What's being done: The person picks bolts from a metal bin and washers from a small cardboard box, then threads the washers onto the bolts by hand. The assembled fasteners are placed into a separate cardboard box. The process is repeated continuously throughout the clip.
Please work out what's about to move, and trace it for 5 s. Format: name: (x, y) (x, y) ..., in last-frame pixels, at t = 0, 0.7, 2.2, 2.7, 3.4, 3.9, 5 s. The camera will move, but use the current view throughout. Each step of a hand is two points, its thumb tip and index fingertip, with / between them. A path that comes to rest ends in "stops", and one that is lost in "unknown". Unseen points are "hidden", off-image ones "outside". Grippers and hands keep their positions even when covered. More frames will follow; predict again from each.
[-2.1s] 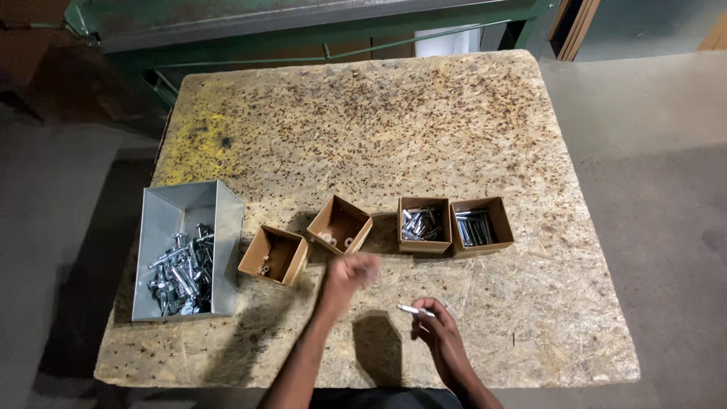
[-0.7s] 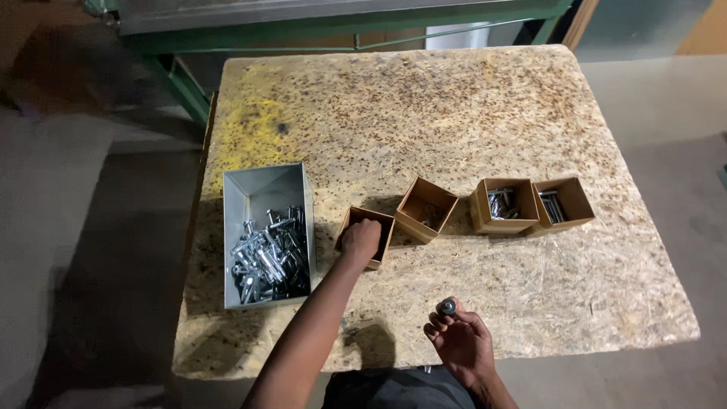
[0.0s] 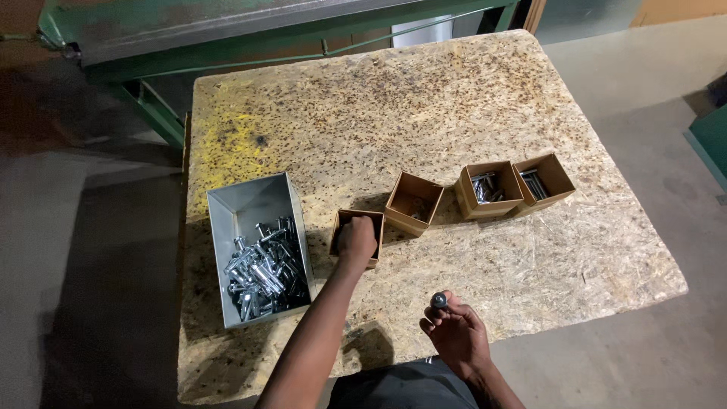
steel anchor bolt: (440, 302) (424, 309) (408, 309) (403, 306) (384, 309) (230, 281) hidden
left hand: (367, 235)/(370, 237) (407, 305)/(404, 306) (374, 314)/(396, 312) (384, 309)/(389, 306) (379, 309)/(374, 299) (226, 277)/(230, 272) (475, 208)/(478, 195)
right hand: (447, 306)/(445, 305) (430, 312)/(428, 312) (405, 310)/(402, 306) (405, 311)/(403, 306) (395, 312)/(381, 299) (517, 253)/(502, 230) (504, 193)/(493, 185)

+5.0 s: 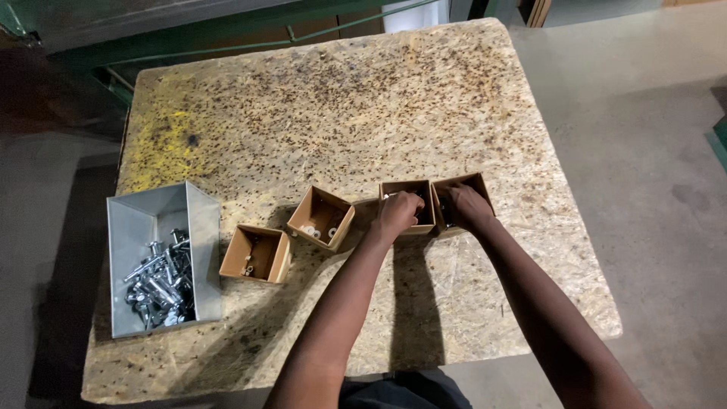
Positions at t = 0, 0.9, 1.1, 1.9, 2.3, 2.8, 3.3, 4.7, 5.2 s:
steel anchor bolt: hidden hidden (446, 201) (425, 251) (439, 273) (422, 275) (394, 266) (367, 267) (366, 276)
left hand: (418, 218)/(422, 204) (384, 214)/(384, 204) (374, 221)/(372, 210) (425, 259)/(416, 250) (316, 219)/(320, 224) (327, 215)/(329, 220) (355, 241)/(357, 237) (328, 276)/(312, 254) (278, 254)/(288, 250)
right hand: (447, 204)/(439, 195) (444, 196)/(439, 191) (463, 201)/(469, 192) (438, 250)/(436, 239) (454, 277)/(449, 266) (441, 280)/(435, 268) (409, 271)/(403, 264) (378, 274)/(374, 263) (377, 281)/(371, 270)

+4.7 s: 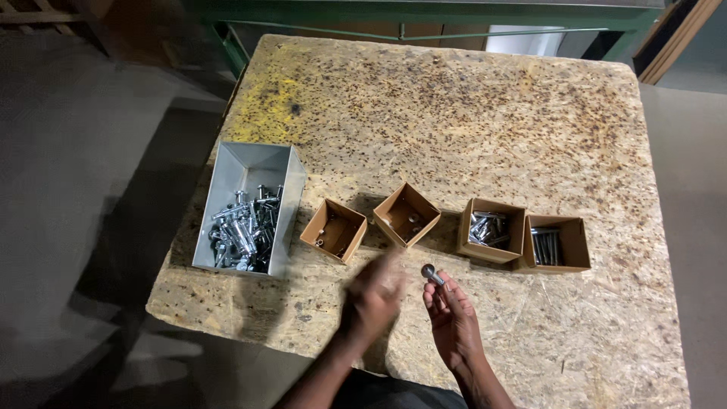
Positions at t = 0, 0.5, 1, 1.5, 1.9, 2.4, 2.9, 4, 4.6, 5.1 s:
steel anchor bolt: (433, 276) (429, 285) (415, 286) (385, 284) (377, 286) (374, 281) (363, 281) (325, 286) (295, 287) hidden
left hand: (404, 273)/(399, 248) (341, 236)/(349, 235) (354, 231)/(356, 232) (367, 284)/(369, 279) (352, 278)/(356, 277) (345, 288)/(354, 265) (342, 284)/(350, 272) (301, 286)/(304, 285) (287, 286)/(283, 278) (241, 223)/(236, 207)
right hand: (445, 287)/(440, 274) (440, 293)/(434, 280) (427, 296)/(423, 283) (401, 291)/(400, 280) (392, 295)/(394, 281) (386, 292)/(384, 280) (381, 291)/(380, 279) (345, 290)/(335, 287) (315, 300)/(309, 288) (460, 285)/(463, 275)

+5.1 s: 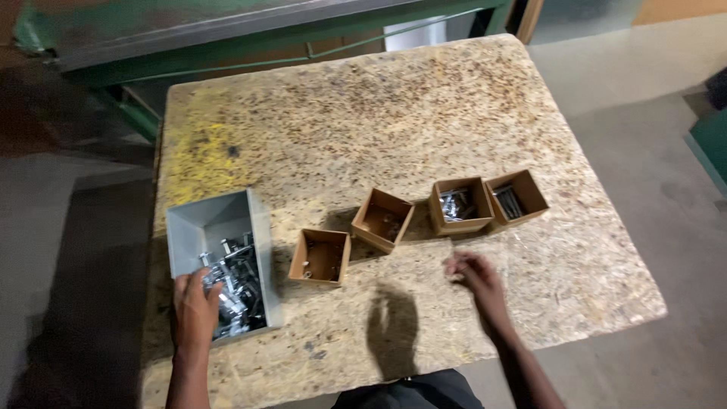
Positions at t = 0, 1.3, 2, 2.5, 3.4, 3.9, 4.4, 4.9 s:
steel anchor bolt: hidden hidden hidden (535, 202) (478, 273) (469, 297) (465, 286) (469, 251)
shiny metal sleeve: hidden hidden (473, 200) (487, 233) hidden hidden hidden hidden
left hand: (220, 285)/(209, 271) (453, 211)/(455, 213) (473, 195)/(471, 188) (494, 238)/(490, 217) (453, 257)/(458, 234) (366, 221)/(365, 228) (368, 225)/(373, 225) (436, 240)/(437, 234)
right hand: (459, 264)/(457, 254) (490, 202)/(484, 197) (491, 199)/(484, 198) (552, 197)/(556, 180) (494, 269)/(482, 257) (485, 290)/(473, 284) (484, 280)/(473, 275) (485, 253)/(477, 244)

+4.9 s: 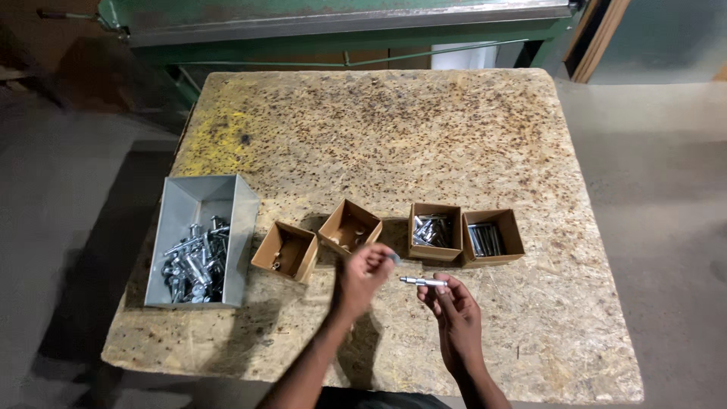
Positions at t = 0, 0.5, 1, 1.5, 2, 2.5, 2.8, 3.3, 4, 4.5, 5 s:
steel anchor bolt: (424, 282) (415, 281) (392, 298) (371, 311) (360, 308) (353, 303) (338, 299) (321, 300) (311, 299) (307, 300) (299, 300)
metal washer: (394, 258) (393, 276) (389, 296) (368, 309) (356, 306) (347, 300) (327, 296) (308, 295) hidden hidden hidden
left hand: (391, 263)/(394, 258) (388, 283)/(393, 273) (297, 252)/(299, 247) (310, 254)/(317, 257) (319, 252)/(325, 257) (310, 264)/(309, 261) (306, 295)/(310, 290) (292, 295)/(298, 287) (281, 296)/(286, 288) (279, 306)/(287, 291) (266, 290)/(269, 283)
right hand: (438, 287)/(434, 277) (427, 289)/(426, 277) (401, 304)/(399, 294) (379, 318)/(378, 306) (370, 315)/(369, 304) (363, 311)/(365, 300) (347, 306)/(351, 295) (338, 307)/(344, 295) (328, 306)/(334, 294) (327, 307)/(329, 297) (321, 306)/(323, 296)

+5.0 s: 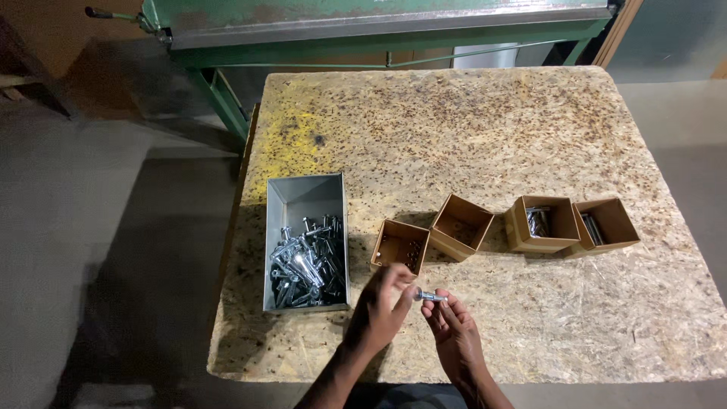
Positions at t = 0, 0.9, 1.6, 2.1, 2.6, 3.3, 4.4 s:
steel anchor bolt: (431, 297) (412, 304) (278, 265) hidden hidden hidden hidden
shiny metal sleeve: hidden hidden hidden hidden hidden (531, 215) (580, 258)
left hand: (413, 287)/(410, 280) (395, 311)/(402, 306) (284, 257)/(281, 256) (380, 253)/(383, 238) (516, 230)/(520, 223) (527, 226)/(520, 219) (581, 255)/(580, 245)
right hand: (442, 303)/(439, 293) (425, 307)/(413, 306) (481, 302)/(475, 291) (592, 228)/(587, 214) (558, 235)/(555, 230) (550, 229)/(552, 232) (585, 283)/(580, 260)

